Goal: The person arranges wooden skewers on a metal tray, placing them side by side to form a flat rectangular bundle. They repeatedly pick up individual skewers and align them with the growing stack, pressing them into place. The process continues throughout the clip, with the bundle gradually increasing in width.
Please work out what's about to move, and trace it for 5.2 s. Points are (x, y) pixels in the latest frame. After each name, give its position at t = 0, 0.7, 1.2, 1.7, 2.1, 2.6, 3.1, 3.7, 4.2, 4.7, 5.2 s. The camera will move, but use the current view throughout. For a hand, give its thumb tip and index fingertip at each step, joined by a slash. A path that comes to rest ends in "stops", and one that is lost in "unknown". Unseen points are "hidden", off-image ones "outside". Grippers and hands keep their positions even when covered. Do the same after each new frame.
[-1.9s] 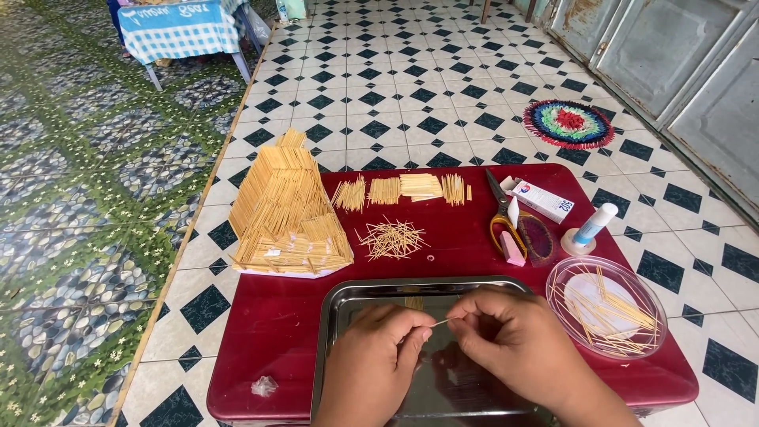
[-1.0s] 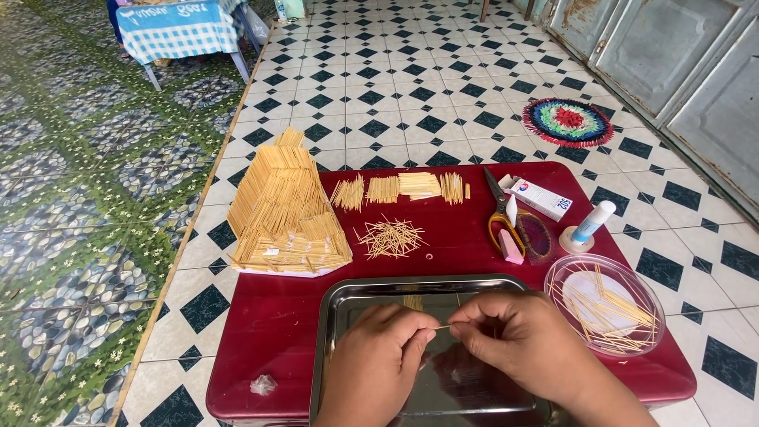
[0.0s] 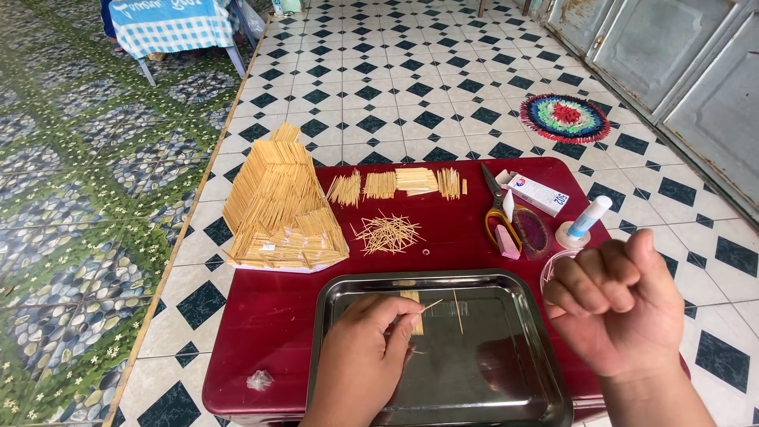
left hand: (411, 317)/(418, 311) (412, 316)/(419, 312) (418, 320)/(425, 314) (422, 318)/(427, 313) (424, 316)/(430, 308) (409, 326)/(414, 308) (419, 336)/(422, 308) (413, 343)/(423, 306) stops
right hand: (644, 235)/(633, 284) (544, 268)/(525, 278) (453, 318)/(448, 307) (447, 319)/(440, 312) (448, 314)/(444, 311) (437, 312)/(436, 308) (428, 329)/(435, 326) (424, 332)/(436, 328) (424, 334)/(433, 328) stops

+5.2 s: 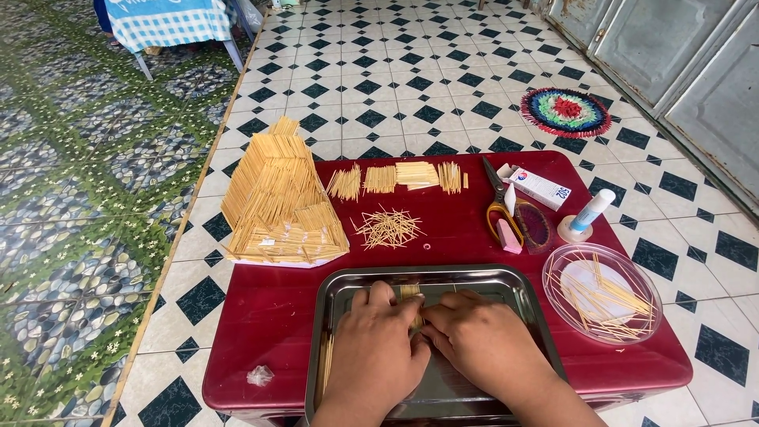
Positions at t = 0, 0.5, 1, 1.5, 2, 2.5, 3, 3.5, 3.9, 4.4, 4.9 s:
left hand: (417, 339)/(419, 300) (418, 339)/(418, 301) (419, 341)/(417, 300) (421, 340)/(420, 298) (420, 339)/(421, 298) (418, 330)/(419, 291) (419, 325)/(420, 290) (413, 321)/(420, 290) stops
right hand: (426, 329)/(431, 319) (428, 329)/(431, 320) (428, 331)/(429, 321) (436, 338)/(428, 323) (438, 341)/(428, 319) (442, 347)/(428, 323) (437, 338)/(427, 311) (435, 335)/(428, 308) (434, 329)/(426, 308) (433, 337)/(423, 307) (432, 348)/(423, 318)

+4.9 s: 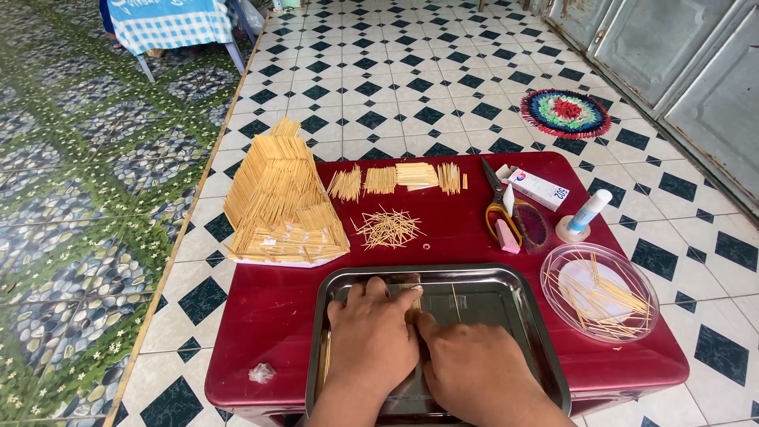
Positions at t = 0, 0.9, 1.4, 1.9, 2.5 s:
left hand: (408, 323)/(418, 291) (396, 318)/(406, 288) (391, 335)/(409, 308) (394, 338)/(410, 308) (408, 333)/(418, 311)
right hand: (430, 347)/(421, 318) (436, 353)/(428, 329) (431, 345)/(423, 322) (436, 347)/(423, 321) (488, 305)/(468, 281)

